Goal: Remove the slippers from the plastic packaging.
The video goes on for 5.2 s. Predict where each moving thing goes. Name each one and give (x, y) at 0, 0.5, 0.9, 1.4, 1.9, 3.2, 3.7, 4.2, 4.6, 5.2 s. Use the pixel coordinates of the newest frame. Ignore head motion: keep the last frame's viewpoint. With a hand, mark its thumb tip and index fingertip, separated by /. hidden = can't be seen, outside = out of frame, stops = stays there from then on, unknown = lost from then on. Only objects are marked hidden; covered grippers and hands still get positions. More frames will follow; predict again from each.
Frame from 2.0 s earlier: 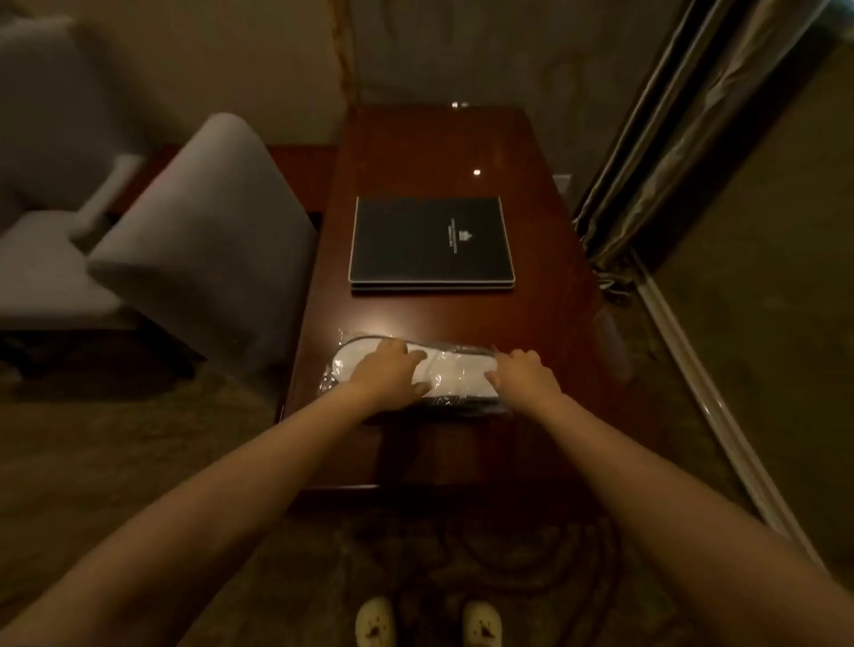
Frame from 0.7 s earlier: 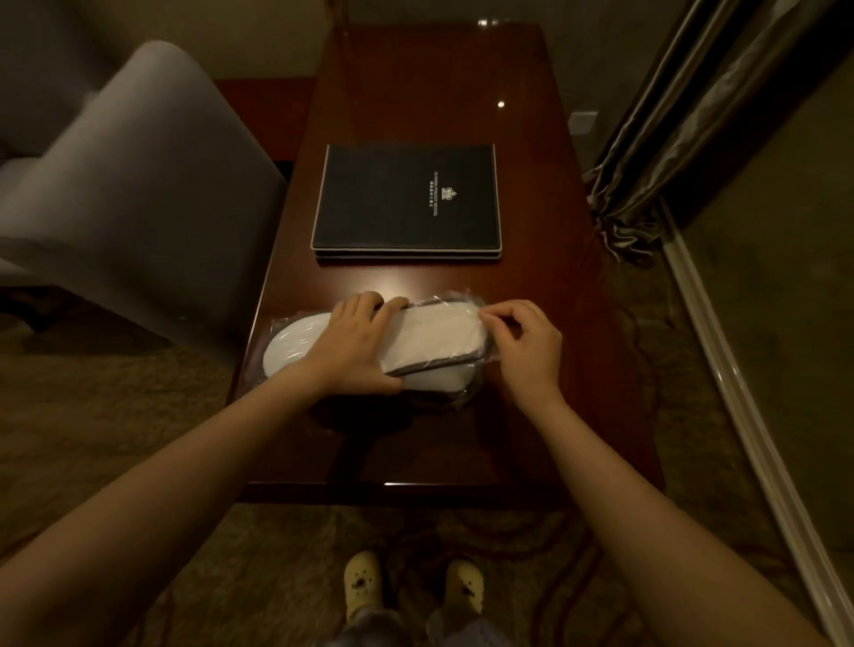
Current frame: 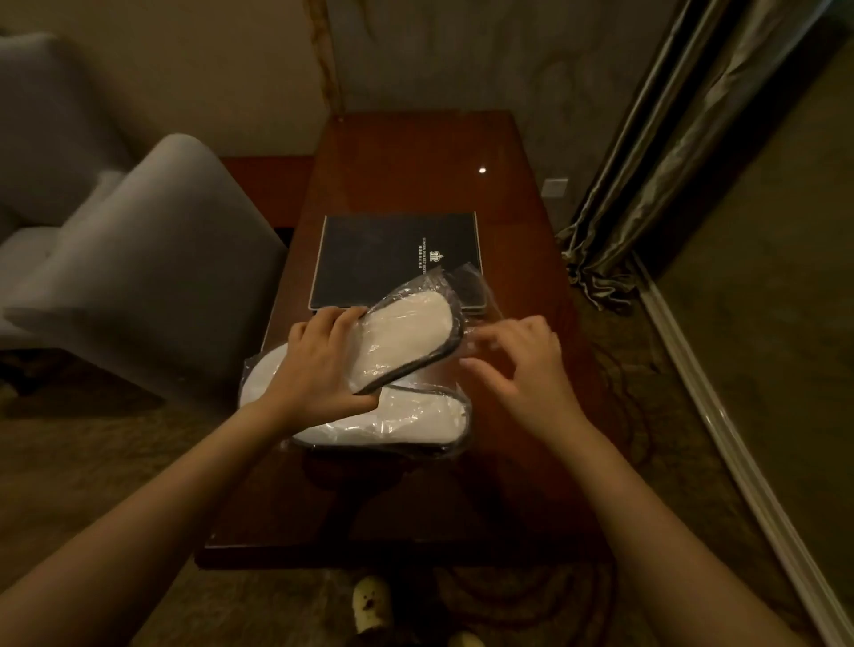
white slipper with dark trim: (367, 350) (284, 338) (302, 296) (392, 297) (488, 251) (434, 258) stops
stacked pair of white slippers: (387, 419) (387, 419) (387, 419) (387, 419) (387, 419) (387, 419) (373, 418) (406, 367) (391, 353) (384, 360)
clear plastic wrapper: (374, 345) (335, 351) (361, 313) (389, 311) (371, 290) (354, 311) stops
clear plastic wrapper: (387, 423) (387, 423) (387, 423) (387, 423) (387, 423) (387, 423) (375, 419) (415, 363) (402, 351) (397, 356)
left hand: (381, 393)/(361, 310) (354, 396)/(354, 312) (362, 367)/(362, 268) (401, 360)/(405, 263) (363, 330)/(371, 256) (412, 465)/(433, 377) (421, 455)/(434, 385) (439, 398)/(433, 315) (426, 383)/(419, 295) (423, 384)/(407, 300)
right hand: (467, 356)/(466, 338) (422, 323)/(420, 321) (438, 277)/(438, 275) (446, 286)/(449, 268) (541, 251)/(542, 241) (490, 378)/(491, 366) (466, 418)/(466, 415) (512, 321)/(510, 314) (493, 317)/(516, 306) (530, 315)/(530, 304)

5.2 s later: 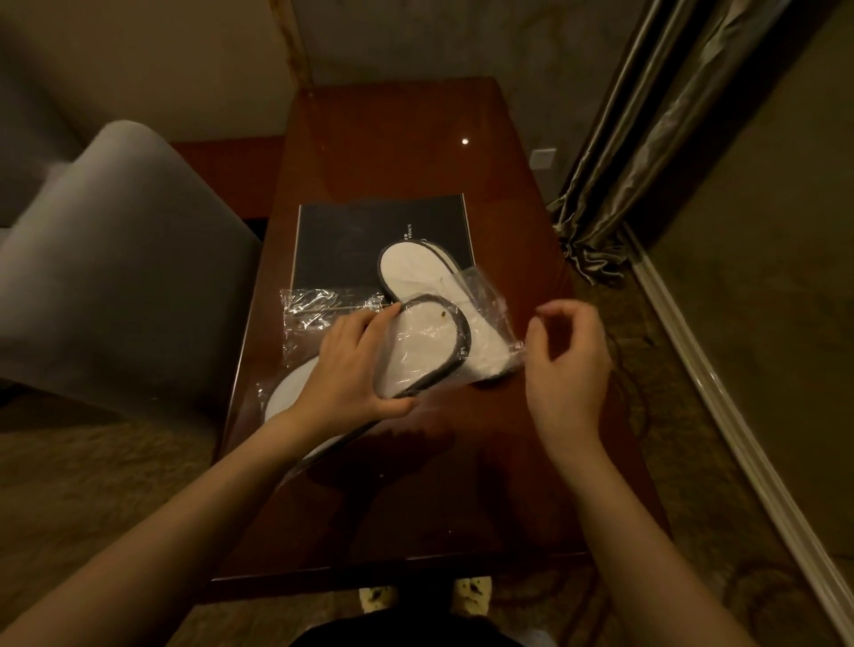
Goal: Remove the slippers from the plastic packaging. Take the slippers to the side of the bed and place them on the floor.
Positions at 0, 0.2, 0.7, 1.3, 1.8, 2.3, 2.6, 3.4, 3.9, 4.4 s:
white slipper with dark trim: (430, 283) (430, 283) (430, 283) (430, 283) (430, 283) (497, 268) (505, 255) (365, 242) outside outside
white slipper with dark trim: (442, 271) (442, 271) (442, 271) (442, 271) (442, 271) (485, 274) (487, 271) (354, 258) outside outside
stacked pair of white slippers: (374, 371) (384, 368) (424, 385) (497, 335) (523, 283) (511, 297) (505, 298) (407, 235) (105, 346) outside
clear plastic wrapper: (387, 365) (381, 370) (360, 394) (345, 401) (373, 407) (373, 407) (373, 407) (373, 407) (373, 407) hidden
left hand: (418, 398)/(394, 304) (430, 406)/(414, 307) (400, 445)/(400, 333) (368, 425)/(362, 346) (413, 361)/(403, 340) (427, 312)/(423, 310) (427, 309)/(429, 300) (312, 270)/(313, 261) outside outside
right hand: (534, 319)/(534, 307) (457, 326)/(464, 309) (479, 351)/(483, 337) (518, 306)/(510, 296) (552, 284)/(559, 279) (538, 301)/(541, 301) (530, 302)/(529, 302) (439, 239)/(434, 236) (119, 351)/(128, 344) outside

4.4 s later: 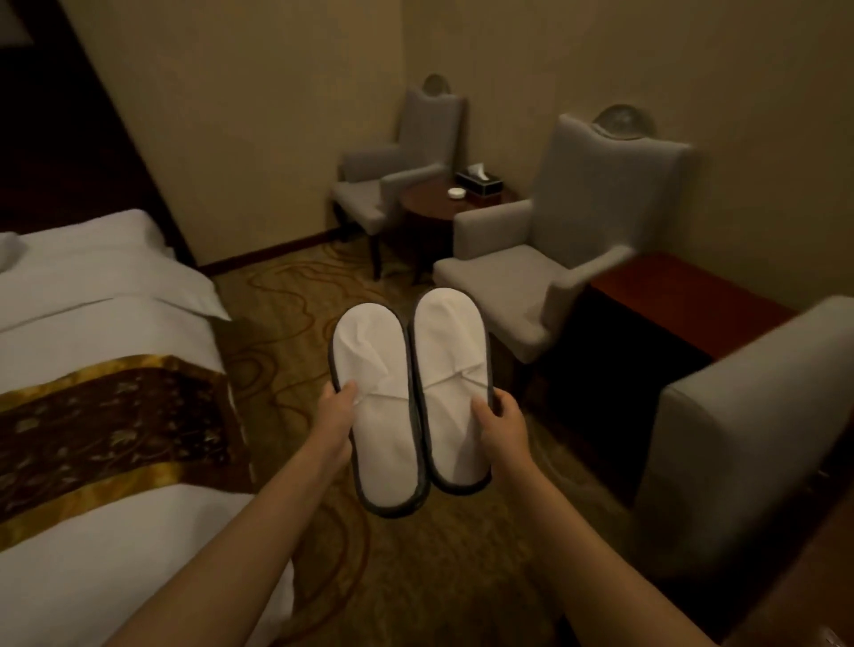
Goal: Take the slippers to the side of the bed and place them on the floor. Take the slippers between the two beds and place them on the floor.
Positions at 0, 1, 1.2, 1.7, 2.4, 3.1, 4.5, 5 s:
white slipper with dark trim: (379, 406) (295, 267) (285, 252) (270, 233) (232, 239) (251, 261) (269, 363) (269, 358)
white slipper with dark trim: (382, 410) (297, 249) (285, 232) (270, 213) (229, 216) (246, 238) hidden (264, 349)
stacked pair of white slippers: (454, 388) (335, 256) (322, 245) (301, 232) (250, 238) (251, 265) (273, 354) (273, 354)
left hand: (352, 381)/(349, 373) (276, 272)/(273, 275) (269, 260)/(266, 263) (257, 246)/(253, 250) (222, 261)/(217, 267) (251, 289)/(246, 298) (267, 379)/(253, 384) (268, 377)/(260, 383)
right hand: (476, 394)/(483, 387) (350, 258)/(354, 261) (335, 246)/(339, 249) (312, 231)/(317, 235) (258, 234)/(259, 238) (254, 258)/(252, 263) (258, 366)/(241, 367) (262, 367)/(260, 369)

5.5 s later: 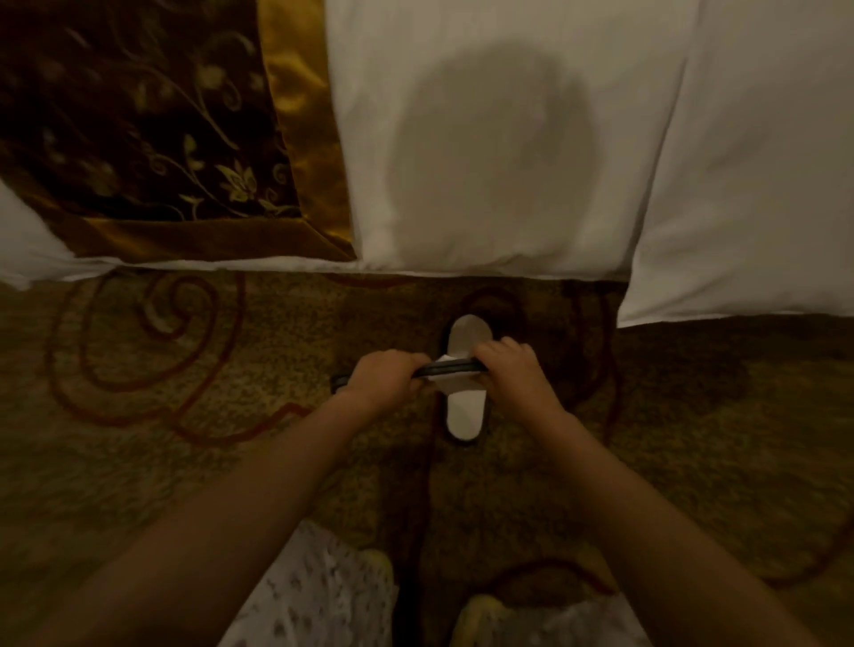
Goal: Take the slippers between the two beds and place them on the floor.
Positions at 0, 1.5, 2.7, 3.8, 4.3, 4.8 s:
white slipper with dark trim: (434, 375) hidden outside outside outside outside
white slipper with dark trim: (434, 365) hidden outside outside outside outside

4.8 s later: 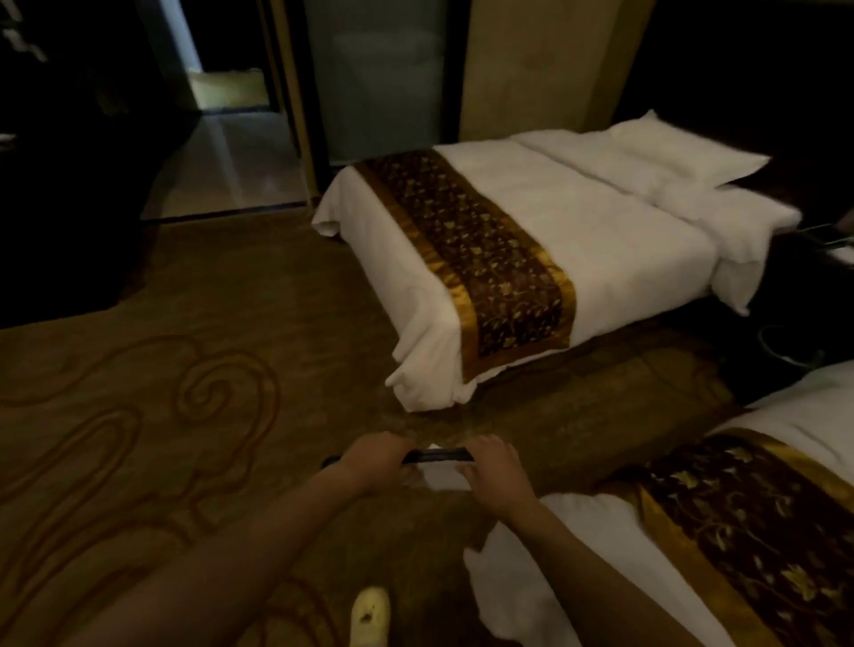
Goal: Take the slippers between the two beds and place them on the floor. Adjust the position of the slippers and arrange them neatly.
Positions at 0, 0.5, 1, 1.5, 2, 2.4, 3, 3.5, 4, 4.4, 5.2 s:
white slipper with dark trim: (430, 466) (524, 330) (607, 284) (667, 267) (672, 315) (641, 369) (645, 396) (644, 396) (644, 396) (644, 396) (647, 403)
white slipper with dark trim: (430, 454) (526, 325) (611, 283) (673, 267) (661, 322) (632, 373) (615, 392) (623, 383) (620, 407) (616, 410) (614, 412)
left hand: (421, 466)/(414, 459) (523, 329)/(531, 328) (609, 279)/(606, 284) (673, 262)/(666, 267) (660, 312)/(662, 315) (634, 364)/(634, 365) (610, 382)/(607, 382) (619, 379)/(615, 382) (607, 387)/(610, 380) (604, 392)/(608, 383) (630, 383)/(630, 374)
right hand: (457, 456)/(457, 448) (548, 337)/(546, 332) (620, 287)/(618, 286) (683, 267)/(679, 264) (661, 312)/(696, 316) (630, 373)/(654, 373) (632, 400)/(655, 394) (620, 388)/(625, 389) (630, 413)/(640, 412) (609, 419)/(630, 410) (636, 407)/(647, 411)

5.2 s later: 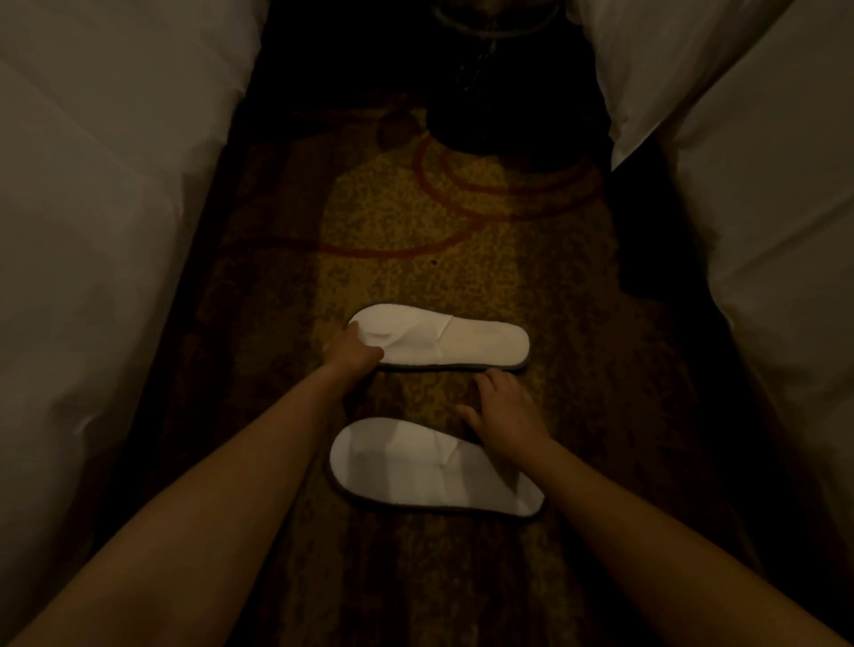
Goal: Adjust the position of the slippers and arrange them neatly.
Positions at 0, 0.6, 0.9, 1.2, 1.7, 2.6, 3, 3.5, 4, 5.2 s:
white slipper with dark trim: (435, 468) (430, 466) (433, 474) (435, 476) (454, 476) (454, 476) (454, 476) (454, 476) hidden hidden
left hand: (378, 349)/(353, 322) (371, 432)/(356, 408) (373, 440)/(357, 419) (400, 438)/(383, 403) (392, 480)/(370, 413) unknown
right hand: (457, 400)/(473, 373) (431, 503)/(425, 415) (440, 511)/(429, 424) (434, 464)/(450, 406) (465, 541)/(503, 454) unknown

